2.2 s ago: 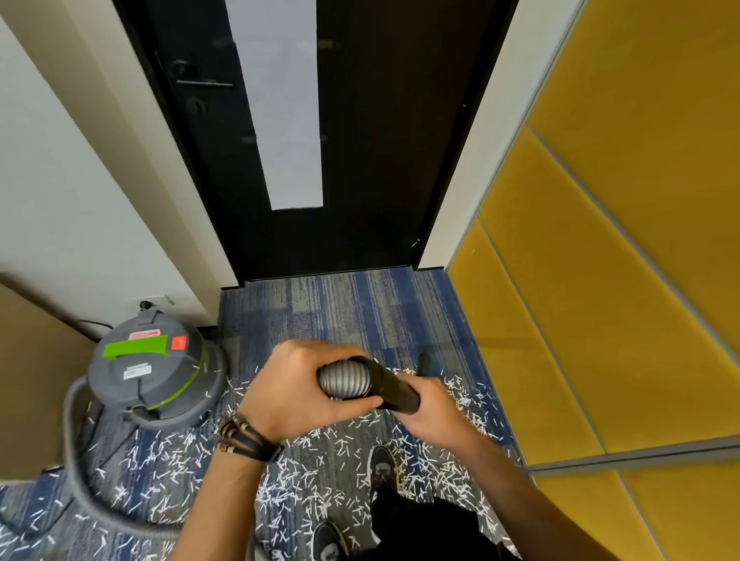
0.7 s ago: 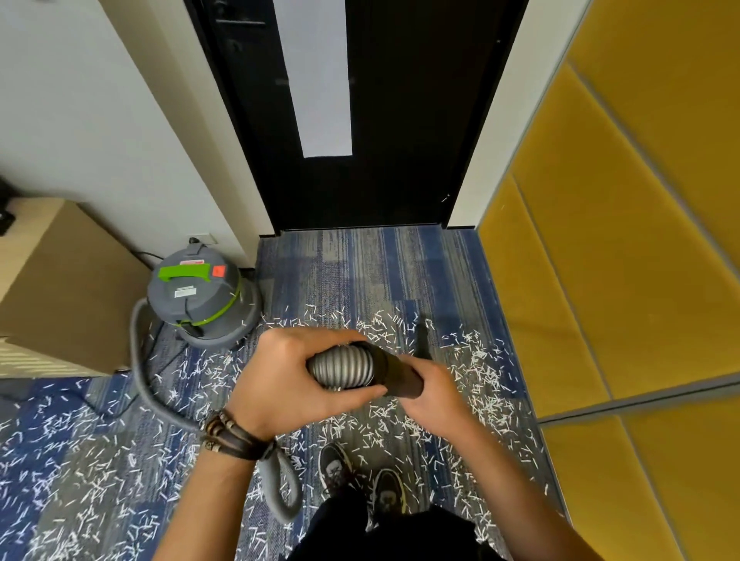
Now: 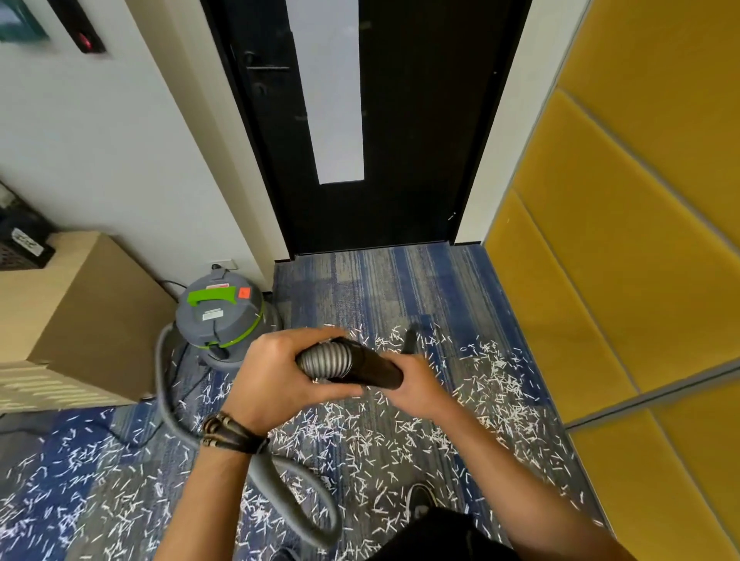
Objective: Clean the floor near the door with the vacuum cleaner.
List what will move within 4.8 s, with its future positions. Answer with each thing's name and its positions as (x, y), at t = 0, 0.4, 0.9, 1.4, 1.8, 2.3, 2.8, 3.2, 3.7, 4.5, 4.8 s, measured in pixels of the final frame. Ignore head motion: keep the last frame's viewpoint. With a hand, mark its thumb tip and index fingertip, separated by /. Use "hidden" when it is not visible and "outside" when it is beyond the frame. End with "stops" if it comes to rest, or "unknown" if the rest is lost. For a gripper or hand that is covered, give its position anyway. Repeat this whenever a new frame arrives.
grey vacuum hose with black nozzle: (358, 363) (298, 378) (308, 359) (321, 350) (319, 354) (335, 363) (292, 366) (324, 367) (339, 382) (310, 382) (300, 396)
left hand: (362, 391)/(349, 336) (262, 412)/(265, 357) (286, 384)/(279, 335) (294, 368)/(294, 319) (289, 371)/(289, 325) (305, 382)/(307, 339) (260, 386)/(260, 345) (291, 389)/(290, 341) (314, 400)/(316, 356) (276, 409)/(273, 357) (266, 427)/(263, 372)
right hand: (377, 386)/(368, 372) (329, 396)/(324, 385) (339, 383)/(330, 367) (343, 374)/(340, 360) (343, 377)/(336, 363) (359, 385)/(350, 372) (333, 388)/(321, 374) (357, 389)/(346, 374) (376, 403)/(362, 387) (345, 404)/(335, 391) (339, 417)/(331, 405)

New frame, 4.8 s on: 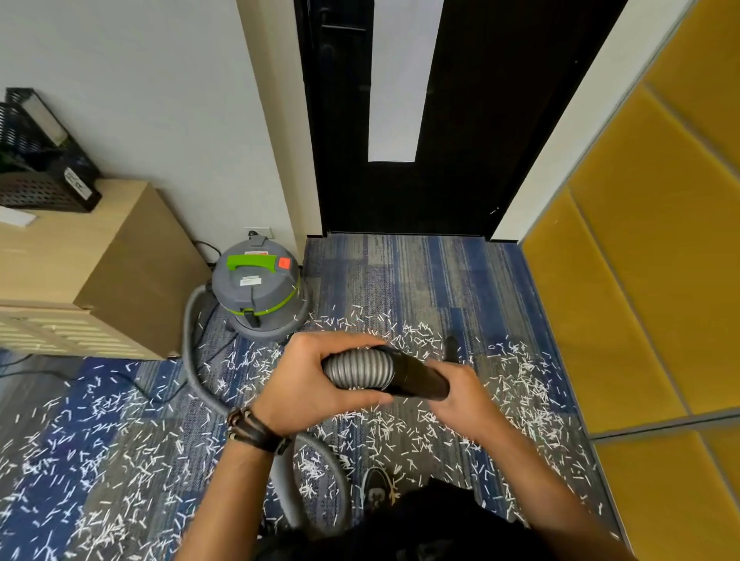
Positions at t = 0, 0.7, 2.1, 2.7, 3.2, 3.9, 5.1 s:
grey vacuum hose with black nozzle: (400, 371) (372, 362) (312, 365) (235, 363) (201, 376) (179, 370) (119, 373)
left hand: (390, 398)/(385, 341) (361, 388)/(350, 330) (282, 384)/(287, 328) (171, 383)/(181, 331) (131, 396)/(143, 339) (103, 392)/(107, 345) (19, 404)/(24, 344)
right hand: (423, 397)/(415, 385) (400, 384)/(397, 381) (341, 392)/(330, 378) (277, 387)/(266, 369) (242, 396)/(224, 377) (225, 394)/(214, 378) (176, 401)/(162, 386)

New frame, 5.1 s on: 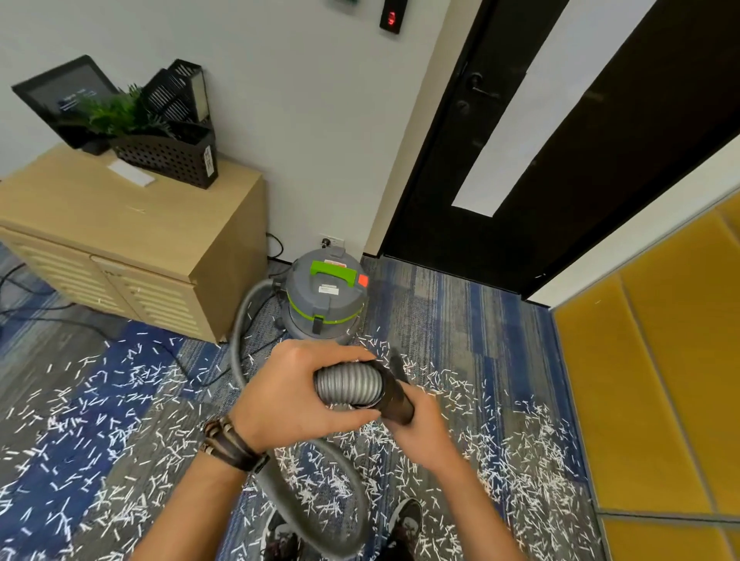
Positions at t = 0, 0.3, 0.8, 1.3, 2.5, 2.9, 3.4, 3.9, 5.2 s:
grey vacuum hose with black nozzle: (385, 389) (376, 374) (362, 368) (363, 367) (375, 369) (378, 384) (388, 390) (383, 368) (388, 375)
left hand: (375, 412)/(376, 357) (367, 398)/(362, 342) (360, 392)/(349, 338) (356, 395)/(351, 336) (372, 391)/(366, 339) (373, 405)/(371, 347) (381, 413)/(381, 355) (380, 389)/(378, 338) (379, 399)/(381, 337)
right hand: (380, 416)/(374, 401) (378, 398)/(371, 383) (359, 392)/(354, 376) (360, 390)/(357, 378) (370, 389)/(367, 381) (369, 408)/(366, 394) (376, 412)/(373, 400) (372, 387)/(367, 372) (371, 401)/(373, 390)

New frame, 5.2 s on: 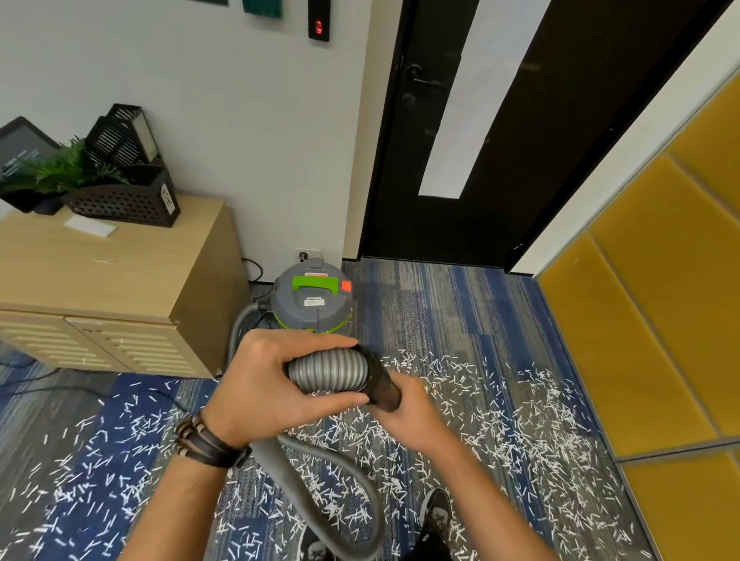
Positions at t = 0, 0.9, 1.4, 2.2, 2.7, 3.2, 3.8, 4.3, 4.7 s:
grey vacuum hose with black nozzle: (372, 375) (382, 394) (376, 398) (302, 391) (303, 394) (314, 387) (338, 383) (365, 391) (371, 393)
left hand: (361, 400)/(354, 340) (374, 424)/(365, 365) (369, 426)/(362, 370) (281, 428)/(272, 365) (278, 433)/(272, 363) (297, 418)/(289, 358) (324, 417)/(314, 349) (355, 424)/(348, 359) (358, 426)/(349, 360)
right hand: (365, 403)/(364, 392) (388, 419)/(382, 409) (382, 422)/(377, 410) (325, 427)/(320, 416) (314, 424)/(308, 419) (328, 415)/(322, 408) (345, 420)/(347, 415) (367, 422)/(367, 415) (369, 423)/(373, 413)

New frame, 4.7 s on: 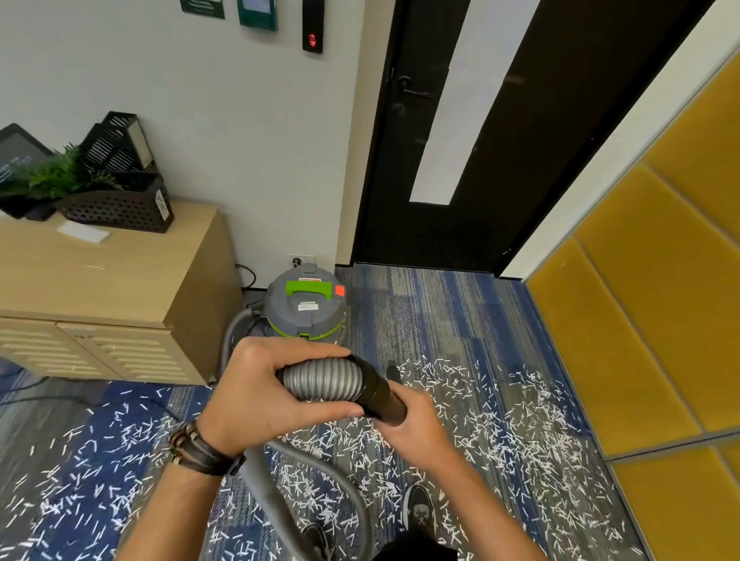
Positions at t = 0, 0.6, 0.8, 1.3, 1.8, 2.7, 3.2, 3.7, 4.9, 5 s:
grey vacuum hose with black nozzle: (369, 385) (372, 387) (381, 401) (376, 380) (386, 380) (400, 375) (392, 368) (401, 382) (457, 390) (472, 379)
left hand: (358, 411)/(349, 350) (361, 409)/(354, 355) (372, 423)/(366, 369) (368, 400)/(361, 350) (379, 395)/(373, 347) (396, 391)/(392, 342) (382, 382)/(380, 330) (389, 393)/(390, 343) (464, 403)/(456, 355) (485, 393)/(473, 346)
right hand: (367, 417)/(370, 407) (376, 413)/(376, 402) (378, 431)/(380, 423) (386, 406)/(384, 400) (390, 404)/(388, 397) (393, 401)/(392, 387) (390, 403)/(390, 387) (400, 417)/(399, 403) (441, 413)/(439, 397) (456, 407)/(454, 391)

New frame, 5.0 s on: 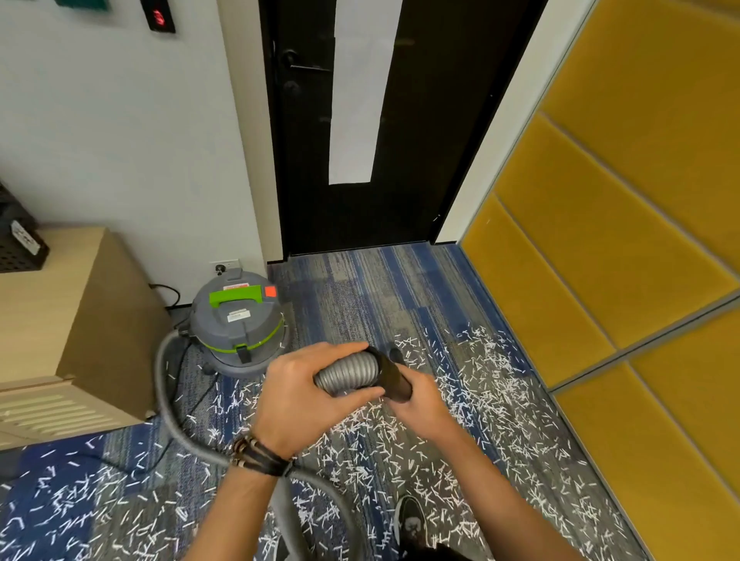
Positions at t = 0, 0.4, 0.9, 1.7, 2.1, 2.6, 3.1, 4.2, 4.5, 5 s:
grey vacuum hose with black nozzle: (384, 371) (443, 371) (495, 359) (506, 380) (508, 374) (520, 368) (530, 365) (527, 354) (532, 360) (522, 397)
left hand: (382, 393)/(368, 344) (469, 390)/(447, 341) (533, 378)/(505, 332) (560, 402)/(527, 352) (564, 396)/(530, 343) (565, 390)/(538, 341) (582, 383)/(557, 333) (583, 367)/(552, 323) (589, 379)/(556, 332) (581, 424)/(549, 375)
right hand: (382, 397)/(378, 382) (434, 394)/(428, 382) (480, 386)/(474, 375) (483, 406)/(475, 389) (483, 404)/(479, 389) (500, 391)/(499, 382) (502, 391)/(502, 381) (508, 386)/(503, 371) (511, 392)/(506, 377) (502, 424)/(496, 407)

